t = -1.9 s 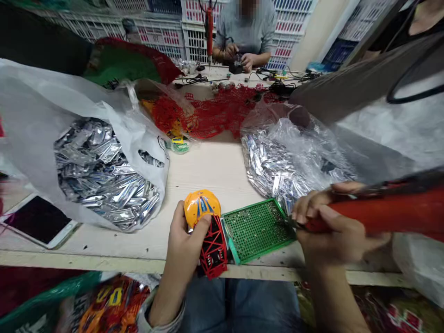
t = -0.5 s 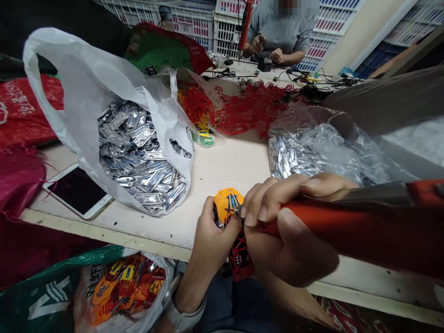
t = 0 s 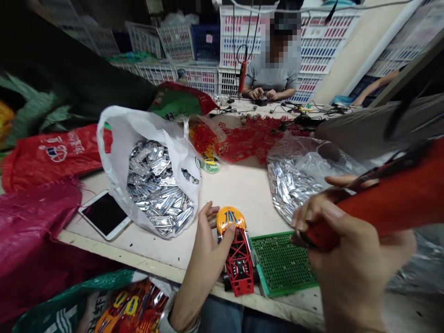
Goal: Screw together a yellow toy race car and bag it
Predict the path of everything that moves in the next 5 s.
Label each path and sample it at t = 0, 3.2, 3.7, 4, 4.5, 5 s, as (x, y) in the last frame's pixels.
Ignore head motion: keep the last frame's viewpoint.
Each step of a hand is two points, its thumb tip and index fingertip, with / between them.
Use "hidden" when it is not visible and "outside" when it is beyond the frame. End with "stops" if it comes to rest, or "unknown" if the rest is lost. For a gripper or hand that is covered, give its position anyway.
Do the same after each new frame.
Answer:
orange electric screwdriver: (382, 203) (404, 152) stops
small yellow car roof piece: hidden hidden (196, 237) (198, 252) (240, 270) (237, 248)
right hand: (320, 197)/(333, 183) (339, 235)/(323, 231) (334, 234)/(321, 230) (338, 239)/(327, 232) (239, 284)/(230, 251) (238, 259)/(227, 234)

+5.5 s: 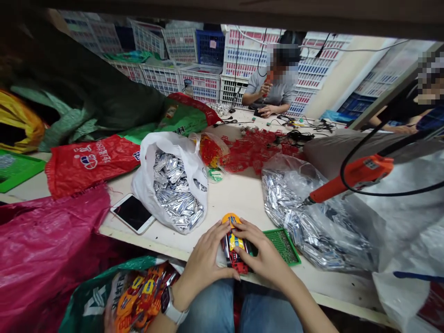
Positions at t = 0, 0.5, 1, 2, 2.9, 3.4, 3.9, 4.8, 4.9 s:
orange electric screwdriver: (349, 179) (349, 179) (349, 179) (348, 219) (335, 218) (339, 219) (358, 225) (304, 226) (303, 227)
left hand: (239, 282)/(230, 226) (242, 280)/(237, 236) (239, 276)/(240, 245) (234, 266)/(237, 245) (236, 266)/(238, 245) (235, 266)/(238, 245) (232, 264)/(235, 238) (228, 247)/(229, 247) (227, 247)/(229, 248)
right hand: (236, 247)/(229, 236) (238, 248)/(233, 237) (332, 225)/(331, 218) (312, 216)/(318, 212) (303, 216)/(308, 210) (306, 216)/(309, 211) (317, 224)/(320, 215) (268, 234)/(267, 224) (266, 234)/(266, 224)

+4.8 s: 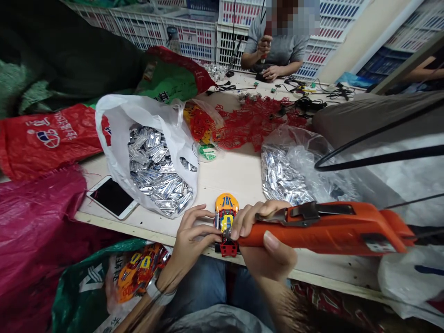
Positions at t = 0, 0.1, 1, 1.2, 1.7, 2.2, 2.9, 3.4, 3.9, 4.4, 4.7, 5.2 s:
orange electric screwdriver: (323, 228) (322, 230) (321, 195) (318, 195) (298, 185) (252, 178) (355, 201) (350, 200) (398, 219) (344, 215) (327, 218) (368, 208)
left hand: (219, 233)/(220, 232) (217, 233)/(220, 233) (226, 241)/(226, 227) (226, 241)/(226, 228) (227, 242)/(228, 226) (224, 239)/(228, 227) (222, 237)/(228, 226) (221, 236)/(227, 226) (222, 237)/(227, 226) stops
right hand: (265, 232)/(264, 217) (262, 232)/(263, 218) (260, 203)/(266, 193) (257, 202)/(263, 192) (245, 198)/(250, 185) (221, 200)/(229, 203) (309, 199)/(314, 192) (304, 200)/(311, 191) (326, 217)/(327, 206) (275, 221)/(274, 211) (262, 225)/(263, 212) (306, 208)/(311, 199)

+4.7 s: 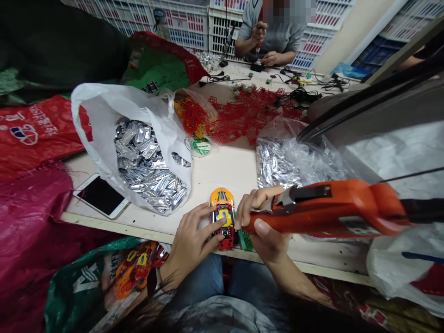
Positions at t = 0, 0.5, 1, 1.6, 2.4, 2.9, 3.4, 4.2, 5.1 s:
yellow and red toy race car: (223, 217) (223, 217) (223, 216) (223, 217) (222, 217) (223, 217) (222, 217) (206, 219) (138, 268)
orange electric screwdriver: (323, 212) (358, 200) (353, 200) (352, 201) (332, 219) (319, 215) (297, 208) (330, 170) (330, 170)
small yellow car roof piece: (224, 217) (225, 216) (224, 217) (224, 217) (224, 217) (224, 217) (223, 213) (196, 226) (134, 273)
left hand: (220, 234)/(224, 221) (220, 234)/(223, 220) (218, 233)/(222, 221) (217, 233)/(223, 220) (222, 234)/(222, 217) (223, 235)/(223, 217) (223, 233)/(222, 217) (213, 230)/(199, 201) (132, 286)/(127, 261)
right hand: (256, 221)/(257, 207) (301, 201)/(306, 191) (309, 198)/(315, 191) (307, 197)/(313, 191) (259, 221)/(258, 211) (246, 220)/(249, 210) (231, 219)/(234, 203) (276, 240)/(281, 226) (220, 244)/(227, 254)

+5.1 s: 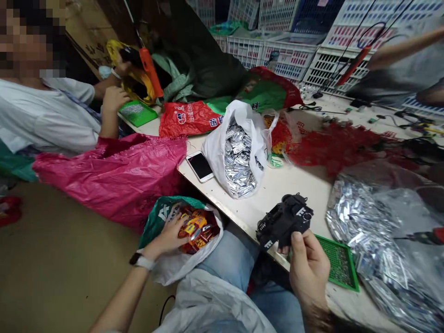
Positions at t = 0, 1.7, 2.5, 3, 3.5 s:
black toy car chassis: (284, 222) (268, 207) stops
white and green sack of toy cars: (182, 239) (180, 243) (197, 246) (196, 253) (189, 262)
left hand: (188, 234)/(188, 216) (148, 254)/(137, 245) (179, 256)/(179, 255) (154, 254)/(159, 252) (146, 255)/(149, 258)
right hand: (295, 232)/(288, 248) (211, 228)/(212, 217) (225, 248)/(229, 256) (235, 257)/(238, 263) (226, 260)/(233, 271)

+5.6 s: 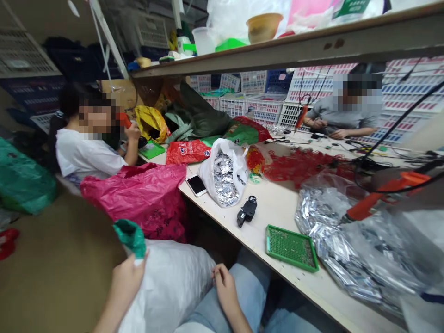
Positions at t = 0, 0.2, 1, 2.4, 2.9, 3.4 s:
white and green sack of toy cars: (166, 282) (159, 280) (175, 279) (175, 262) (169, 279) (177, 257)
left hand: (146, 255)/(144, 269) (138, 253)/(130, 273) (176, 259)/(167, 269) (163, 228)/(159, 227) (153, 265)/(148, 274) (149, 243)/(147, 255)
right hand: (215, 267)/(212, 276) (216, 265)/(211, 272) (214, 267)/(212, 273) (221, 261)/(219, 260) (204, 264)/(207, 271) (201, 237)/(204, 242)

